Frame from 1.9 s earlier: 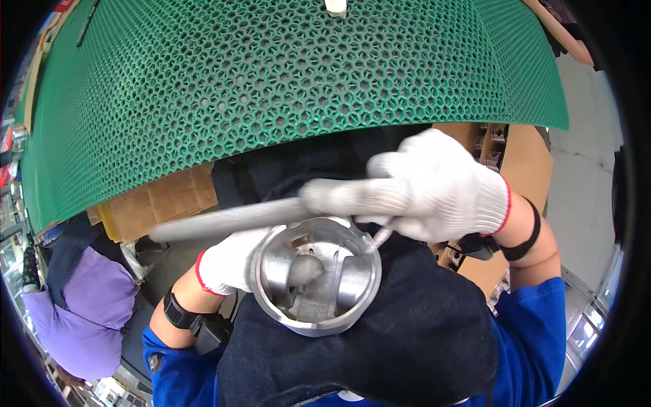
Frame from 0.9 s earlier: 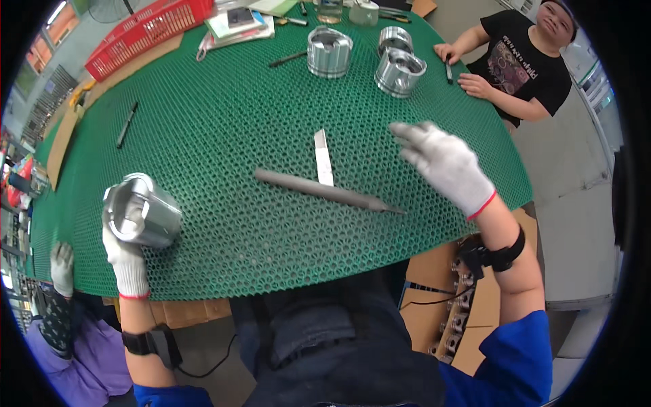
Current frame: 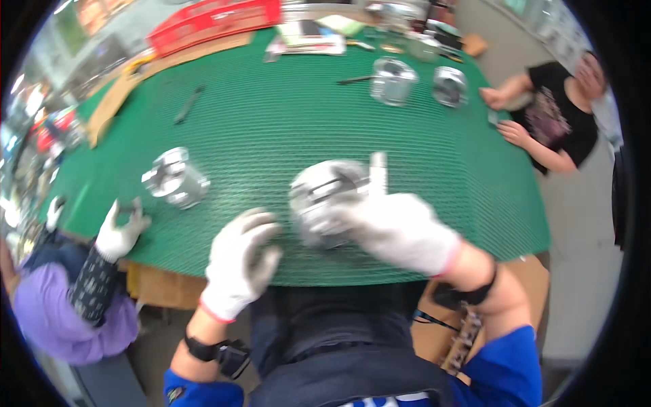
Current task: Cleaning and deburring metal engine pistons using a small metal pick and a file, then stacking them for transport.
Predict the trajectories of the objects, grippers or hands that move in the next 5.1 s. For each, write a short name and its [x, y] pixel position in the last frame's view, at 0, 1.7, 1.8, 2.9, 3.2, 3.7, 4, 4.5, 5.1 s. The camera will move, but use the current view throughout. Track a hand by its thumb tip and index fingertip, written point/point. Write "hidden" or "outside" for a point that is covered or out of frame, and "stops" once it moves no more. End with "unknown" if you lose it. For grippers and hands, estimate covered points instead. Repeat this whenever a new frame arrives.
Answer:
shiny metal piston: [330, 201] [277, 225] [274, 225] [273, 226] [288, 233] [296, 239] [293, 256] [286, 241] [310, 227]
small metal pick: hidden hidden hidden hidden hidden [318, 230] [368, 304] [357, 272] [343, 230]
left hand: [274, 247]/[278, 226] [225, 229]/[264, 204] [219, 230]/[260, 203] [272, 262]/[256, 240] [272, 231]/[269, 226] [288, 237]/[281, 231] [316, 299]/[314, 282] [313, 312]/[296, 281] [321, 253]/[320, 242]
right hand: [358, 230]/[344, 218] [413, 250]/[405, 231] [413, 251]/[406, 233] [384, 267]/[365, 246] [402, 243]/[382, 224] [346, 244]/[331, 230] [352, 287]/[337, 296] [397, 267]/[371, 265] [366, 245]/[355, 235]

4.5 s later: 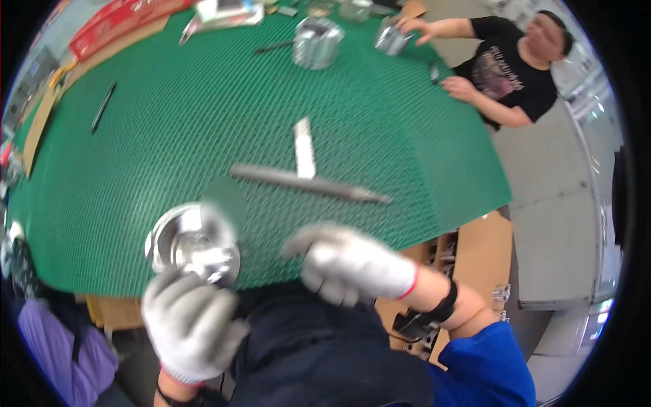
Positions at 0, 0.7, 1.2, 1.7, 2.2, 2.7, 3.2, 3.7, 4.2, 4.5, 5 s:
shiny metal piston: [193, 246] [218, 224] [226, 243] [267, 259] [263, 224] [195, 250] [229, 238] [281, 245] [203, 228] [198, 235] [183, 244]
long metal file: [310, 184] [310, 184] [310, 184] [310, 184] [310, 184] [310, 184] [310, 184] [310, 184] [310, 184] [308, 183] [268, 251]
small metal pick: [283, 263] [258, 218] [271, 235] [285, 253] [286, 242] [311, 255] [335, 266] [297, 240] hidden hidden hidden
left hand: [241, 320]/[210, 292] [233, 252]/[226, 241] [167, 258]/[153, 220] [256, 258]/[265, 215] [251, 200]/[260, 173] [206, 263]/[143, 222] [219, 226]/[209, 180] [264, 237]/[276, 198] [205, 224]/[180, 182] [191, 233]/[160, 205] [206, 254]/[141, 229]
right hand: [324, 252]/[298, 251] [287, 230]/[273, 221] [379, 212]/[353, 215] [295, 268]/[298, 268] [292, 246]/[312, 240] [337, 268]/[341, 273] [341, 270]/[334, 287] [300, 249]/[309, 249] [350, 212]/[349, 197] [348, 218]/[342, 195] [336, 300]/[303, 269]

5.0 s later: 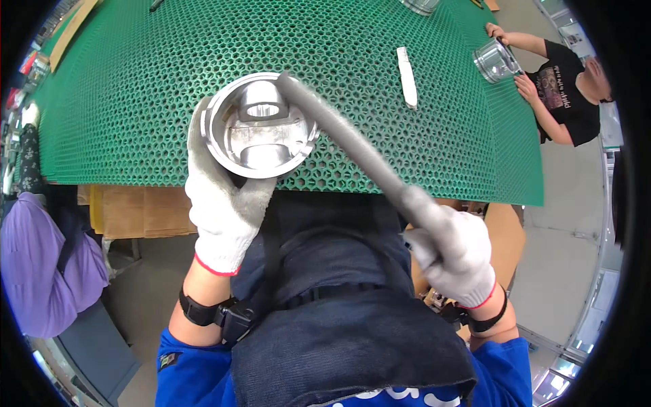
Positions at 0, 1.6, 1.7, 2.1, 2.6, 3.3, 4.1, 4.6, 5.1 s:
shiny metal piston: [260, 125] [113, 102] [94, 106] [105, 69] [105, 69] hidden hidden hidden hidden
shiny metal piston: [496, 61] [496, 61] [496, 61] [491, 65] [331, 143] [309, 166] [212, 246] [242, 226] [432, 147]
long metal file: [366, 158] [337, 70] stops
white wrapped flat blade: [407, 78] [407, 78] [407, 78] [407, 78] [407, 78] [407, 78] [403, 105] [399, 125] [397, 93]
small metal pick: hidden [472, 82] [504, 81] [473, 75] [382, 73] [431, 134] hidden hidden [481, 143]
left hand: [275, 150]/[203, 98] [103, 100]/[103, 85] [80, 120]/[69, 107] [207, 131]/[194, 89] [322, 195]/[286, 116] [307, 237]/[284, 179] [85, 195]/[167, 191] [90, 193]/[187, 176] [374, 236]/[376, 185]
right hand: [411, 235]/[407, 186] [472, 91]/[471, 75] [499, 89]/[499, 76] [493, 73]/[487, 58] [389, 86]/[359, 48] [422, 141]/[421, 115] [417, 161]/[406, 141] [424, 146]/[413, 125] [466, 151]/[420, 140]

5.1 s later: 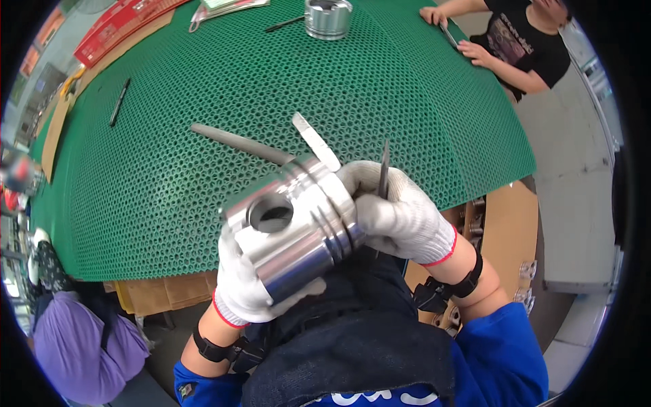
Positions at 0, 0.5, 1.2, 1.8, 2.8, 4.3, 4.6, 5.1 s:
shiny metal piston: [293, 228] [421, 143] [469, 71] [461, 46] stops
shiny metal piston: [328, 17] [328, 17] [334, 13] [299, 92] [220, 238] [205, 307] [215, 312] [228, 293]
white wrapped flat blade: [315, 141] [315, 141] [315, 141] [315, 141] [315, 141] [315, 260] [314, 268] [315, 279]
small metal pick: [384, 178] [451, 156] [500, 96] hidden [399, 188] hidden hidden [356, 288]
left hand: [318, 285]/[303, 245] [322, 239]/[326, 195] [327, 41]/[336, 9] [281, 99]/[271, 97] [162, 254]/[206, 223] [151, 304]/[155, 285] [167, 318]/[153, 285] [204, 293]/[177, 270]
right hand: [350, 205]/[326, 197] [445, 150]/[412, 137] [486, 85]/[484, 87] [397, 211]/[381, 198] [375, 199]/[362, 189] [339, 235]/[305, 230] [341, 255]/[308, 247] [345, 259]/[305, 251]

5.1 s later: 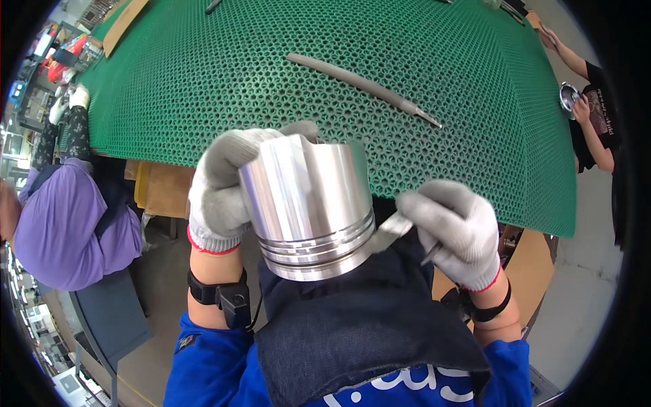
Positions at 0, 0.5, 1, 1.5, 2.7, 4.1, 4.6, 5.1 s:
shiny metal piston: [309, 207] [295, 125] [304, 150] [298, 192] [316, 117] stops
long metal file: [367, 85] [367, 85] [367, 85] [367, 85] [367, 85] [367, 85] [367, 85] [367, 64]
white wrapped flat blade: [392, 231] [457, 84] stops
small metal pick: [431, 254] hidden hidden hidden hidden hidden [435, 139] hidden
left hand: [280, 197]/[264, 155] [225, 129]/[276, 96] [193, 171]/[270, 108] [234, 181]/[270, 146] [256, 359]/[256, 351] [272, 246]/[284, 219] [232, 123]/[228, 98] [239, 136]/[242, 115]
right hand: [425, 223]/[405, 195] [503, 140]/[507, 114] [460, 167]/[456, 142] [458, 166]/[455, 141] [436, 171]/[441, 152] [469, 178]/[463, 154] [441, 145]/[437, 118] [439, 86]/[440, 87]

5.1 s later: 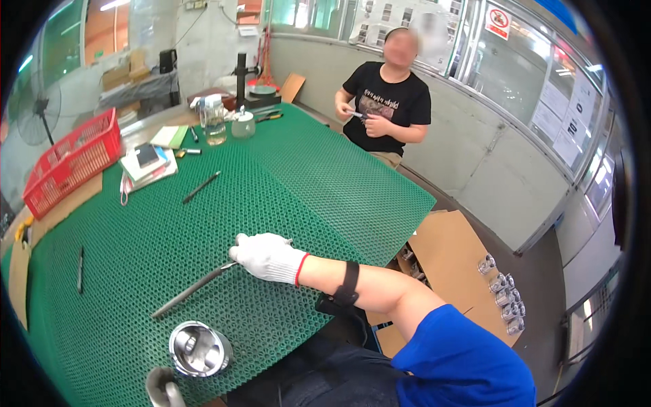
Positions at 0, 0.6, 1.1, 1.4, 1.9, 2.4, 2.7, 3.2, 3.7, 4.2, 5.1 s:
shiny metal piston: [199, 350] [199, 350] [199, 350] [197, 346] [216, 348] [215, 349] [226, 360] [210, 351] [208, 330] [212, 341] [255, 337]
long metal file: [195, 289] [210, 276] stops
small metal pick: hidden hidden hidden hidden [302, 291] [283, 331] [271, 352] [315, 298] [310, 317] [305, 335] [265, 339]
left hand: [170, 383]/[159, 369] [172, 385]/[163, 371] [178, 378]/[165, 364] [200, 373]/[186, 347] [213, 362]/[203, 351] [205, 348]/[198, 345] [269, 382]/[255, 372] [249, 374]/[226, 370] [216, 331]/[200, 326] [247, 374]/[235, 359] [248, 337]/[236, 308]
right hand: [246, 257]/[247, 255] [300, 289]/[284, 272] [294, 291]/[276, 286] [299, 286]/[278, 282] [307, 288]/[287, 286] [252, 326]/[232, 323] [283, 352]/[271, 350] [309, 280]/[288, 289] [255, 313]/[237, 314] [269, 322]/[263, 338] [273, 338]/[280, 335]

